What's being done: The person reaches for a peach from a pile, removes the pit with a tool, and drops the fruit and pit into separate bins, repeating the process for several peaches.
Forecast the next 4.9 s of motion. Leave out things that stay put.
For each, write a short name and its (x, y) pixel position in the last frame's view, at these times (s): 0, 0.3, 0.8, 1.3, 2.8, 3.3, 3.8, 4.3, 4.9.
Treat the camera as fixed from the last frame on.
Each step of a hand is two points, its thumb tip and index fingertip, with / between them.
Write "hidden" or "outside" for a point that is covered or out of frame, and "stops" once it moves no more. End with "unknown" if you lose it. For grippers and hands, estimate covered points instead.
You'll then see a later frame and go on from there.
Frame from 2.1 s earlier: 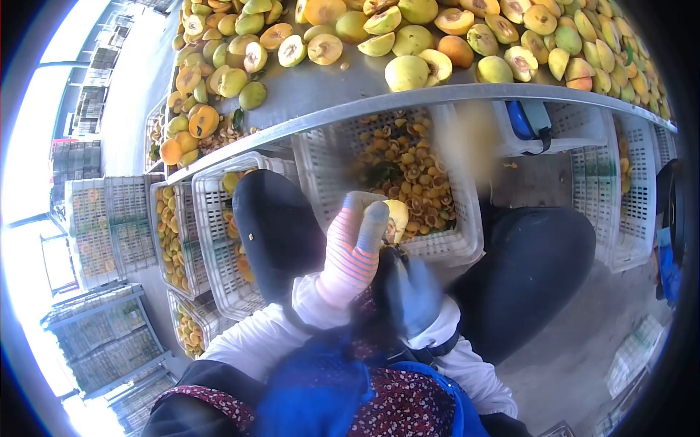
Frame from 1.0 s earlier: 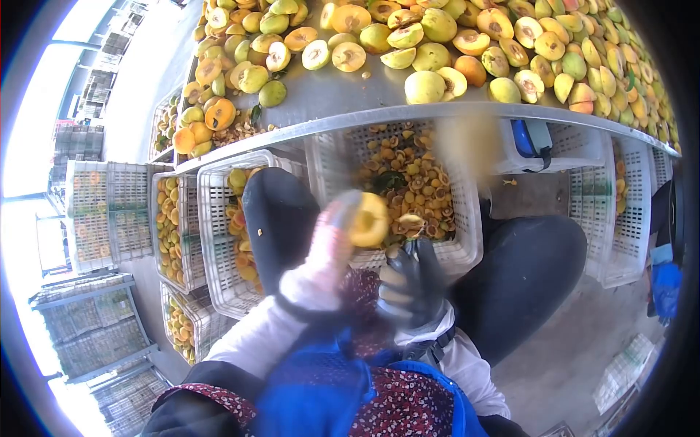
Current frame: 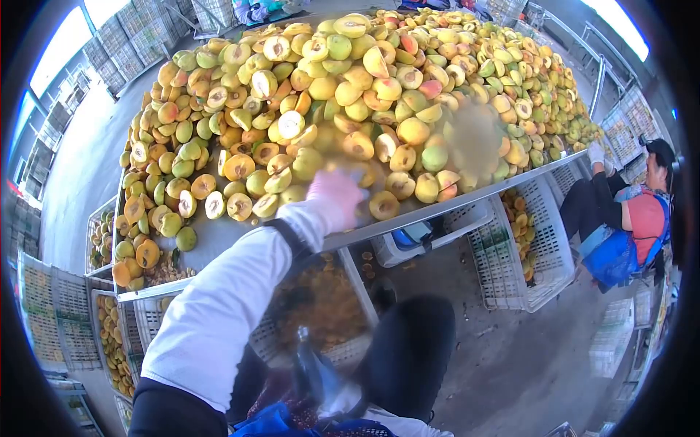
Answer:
metal pitting tool: (303, 335) (315, 342) (320, 330) (287, 353) (302, 346) (291, 354) stops
yellow peach half: hidden (287, 237) (295, 357) (275, 347) (287, 344) (280, 344) stops
left hand: (361, 220)/(359, 197) (289, 239)/(288, 223) (309, 388)/(298, 316) (254, 334)/(276, 333) (274, 336)/(290, 333) (266, 335)/(278, 329) (270, 337)/(282, 333) (275, 339)/(282, 332) (290, 339)/(295, 338)
right hand: (303, 348)/(294, 359) (315, 356)/(308, 364) (319, 352)/(304, 358) (295, 368)/(300, 356) (291, 363)/(301, 354) (292, 371)/(300, 354) (291, 367)/(292, 357) (290, 372)/(287, 367) (296, 362)/(289, 385)

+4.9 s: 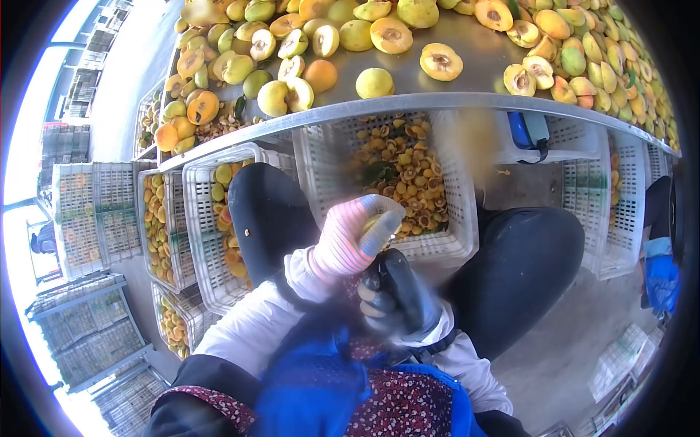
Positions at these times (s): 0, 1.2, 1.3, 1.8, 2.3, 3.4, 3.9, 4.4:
metal pitting tool: (385, 247) (393, 248) (389, 248) (390, 227) (361, 224) (384, 239) (384, 241) (382, 252)
yellow peach half: (375, 231) (270, 201) (213, 175) hidden hidden hidden hidden hidden
yellow peach half: (273, 98) (273, 98) (273, 98) (287, 86) (351, 207) (376, 220) (379, 218) (384, 228)
peach pit: hidden (395, 232) (392, 230) (393, 211) hidden hidden hidden hidden
left hand: (395, 216)/(398, 216) (251, 181)/(266, 175) (230, 174)/(209, 168) (307, 96)/(295, 76) (352, 187)/(369, 179) (373, 203)/(384, 199) (393, 213)/(394, 206) (383, 203)/(399, 214)
right hand: (391, 252)/(375, 285) (408, 251)/(388, 278) (405, 247)/(386, 278) (394, 234)/(373, 257) (369, 244)/(365, 233) (377, 263)/(377, 248) (387, 255)/(365, 275) (393, 248)/(376, 273)

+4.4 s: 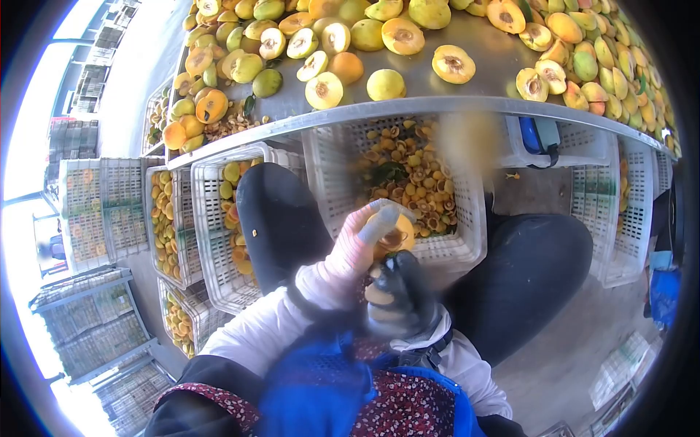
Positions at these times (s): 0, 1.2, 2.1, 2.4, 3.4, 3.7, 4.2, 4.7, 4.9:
metal pitting tool: (390, 258) (404, 232) (400, 228) (402, 242) (403, 221) (411, 217) (401, 226) (419, 224) (396, 238)
yellow peach half: (393, 234) (209, 165) hidden hidden hidden hidden hidden hidden hidden
yellow peach half: (324, 91) (324, 91) (402, 209) (409, 218) hidden hidden hidden hidden hidden
yellow-green peach half: (386, 85) (386, 85) (386, 85) (386, 85) (386, 85) (401, 75) (408, 207) (410, 213) (395, 221)
left hand: (393, 209)/(408, 219) (223, 160)/(208, 154) (401, 184)/(415, 190) (412, 204)/(418, 204) (305, 120)/(294, 112) (404, 85)/(382, 70) (405, 217)/(420, 178) (411, 231)/(414, 178) (380, 176)/(415, 190)
right hand: (401, 254)/(384, 279) (414, 245)/(390, 267) (390, 258)/(398, 241) (394, 263)/(382, 271) (406, 237)/(383, 255) (412, 232)/(391, 247) (393, 261)/(391, 243) (403, 267)/(405, 245) (400, 261)/(397, 245)

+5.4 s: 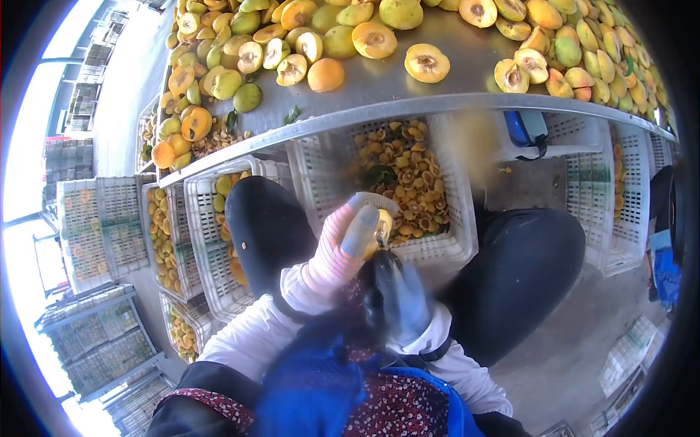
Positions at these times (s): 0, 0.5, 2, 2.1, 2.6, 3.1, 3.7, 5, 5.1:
metal pitting tool: (382, 243) (416, 220) (391, 248) (382, 250) (370, 260) (336, 284) (287, 315) (387, 203) (386, 204)
yellow-green peach half: (375, 231) (384, 227) (391, 229) (381, 233) (374, 243) (344, 264) (289, 287) hidden hidden
orange peach half: (326, 75) (326, 75) (326, 75) (326, 75) (326, 75) (326, 75) (326, 75) (326, 75) (346, 92)
left hand: (371, 209)/(391, 211) (372, 237)/(375, 206) (383, 217)/(393, 215) (383, 215)/(394, 221) (374, 223)/(380, 237) (341, 251)/(354, 253) (273, 260)/(297, 282) (259, 8)/(238, 5) (267, 18)/(261, 9)
right hand: (375, 266)/(368, 261) (384, 251)/(392, 236) (388, 277)/(391, 252) (388, 279)/(383, 257) (363, 290)/(360, 290) (356, 284)/(336, 313) (304, 308)/(284, 337) (385, 211)/(373, 225) (377, 215)/(368, 228)

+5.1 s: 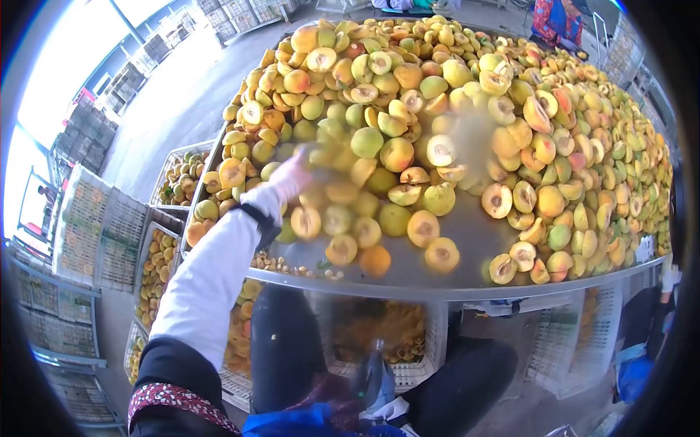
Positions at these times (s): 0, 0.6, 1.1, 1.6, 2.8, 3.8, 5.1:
metal pitting tool: (378, 346) (376, 346) (385, 357) (399, 364) (345, 381) (351, 385) (362, 361)
yellow peach half: hidden hidden (350, 259) (363, 385) (342, 374) (348, 375) hidden
yellow-orange peach half: hidden hidden hidden (295, 269) (295, 269) (295, 269) (295, 254)
orange peach half: (374, 260) (411, 270) stops
left hand: (330, 169)/(326, 151) (392, 145)/(377, 113) (350, 267)/(363, 243) (349, 396)/(361, 359) (335, 363)/(344, 359) (356, 370)/(361, 363) (304, 253)/(285, 239)
right hand: (371, 353)/(360, 360) (363, 361)/(363, 361) (369, 371)/(362, 372) (372, 386)/(372, 372) (343, 395)/(356, 382) (356, 388)/(339, 407) (363, 369)/(350, 378)

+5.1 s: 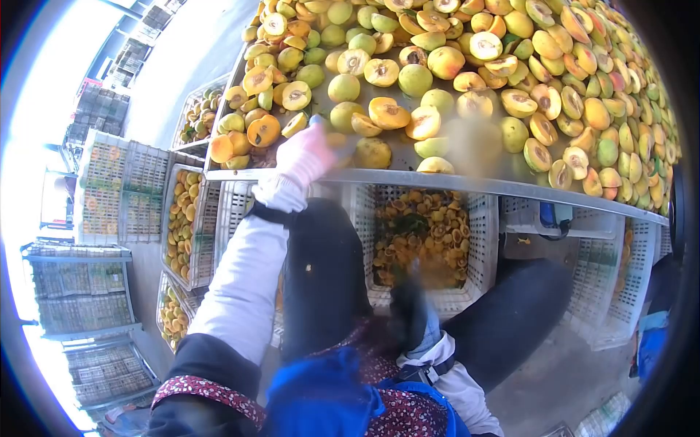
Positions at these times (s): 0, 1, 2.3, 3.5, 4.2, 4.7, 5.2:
metal pitting tool: (413, 271) (411, 285) (429, 296) (434, 285) (428, 268) (407, 263) (417, 289)
yellow-orange peach half: (334, 147) (409, 269) (428, 277) (413, 275) hidden hidden hidden
yellow peach half: (365, 125) (365, 125) (365, 125) (365, 125) (362, 143) (420, 253) (432, 282)
left hand: (344, 144)/(321, 132) (404, 252)/(413, 252) (427, 262)/(437, 267) (416, 251)/(421, 259) (370, 142)/(351, 123) (412, 239)/(413, 226) (413, 255)/(426, 254)
right hand: (416, 280)/(399, 293) (405, 306)/(415, 290) (434, 297)/(426, 320) (442, 291)/(422, 303) (426, 281)/(408, 293) (390, 295)/(405, 275) (405, 310)/(413, 295)

